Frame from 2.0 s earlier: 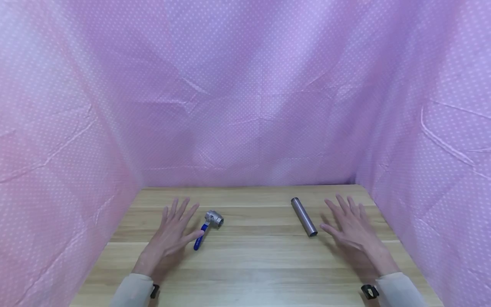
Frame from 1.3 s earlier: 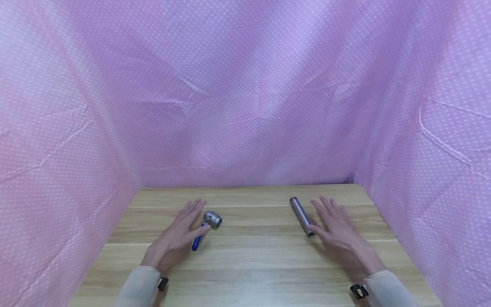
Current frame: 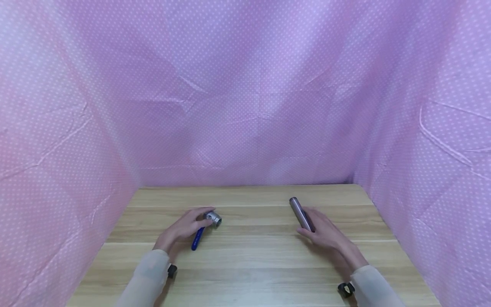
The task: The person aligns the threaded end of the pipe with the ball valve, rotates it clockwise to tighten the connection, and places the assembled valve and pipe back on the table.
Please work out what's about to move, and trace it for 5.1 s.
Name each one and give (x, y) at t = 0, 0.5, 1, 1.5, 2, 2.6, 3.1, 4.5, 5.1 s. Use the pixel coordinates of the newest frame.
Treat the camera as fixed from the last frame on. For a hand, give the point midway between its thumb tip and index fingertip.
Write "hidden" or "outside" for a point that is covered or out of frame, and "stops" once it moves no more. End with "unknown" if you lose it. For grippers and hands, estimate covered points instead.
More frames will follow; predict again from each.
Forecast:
steel ball valve with blue handle: (211, 220) (211, 221) (210, 221) (208, 221) (208, 220) (211, 218) (218, 216) (230, 213) (231, 216)
threaded steel pipe: (302, 216) (302, 216) (301, 215) (300, 216) (301, 215) (301, 215) (297, 211) (291, 211) (285, 216)
left hand: (210, 216) (209, 219) (209, 221) (210, 222) (210, 221) (212, 220) (218, 217) (229, 215) (230, 219)
right hand: (299, 220) (301, 221) (304, 224) (307, 227) (309, 224) (309, 223) (305, 218) (305, 217) (300, 221)

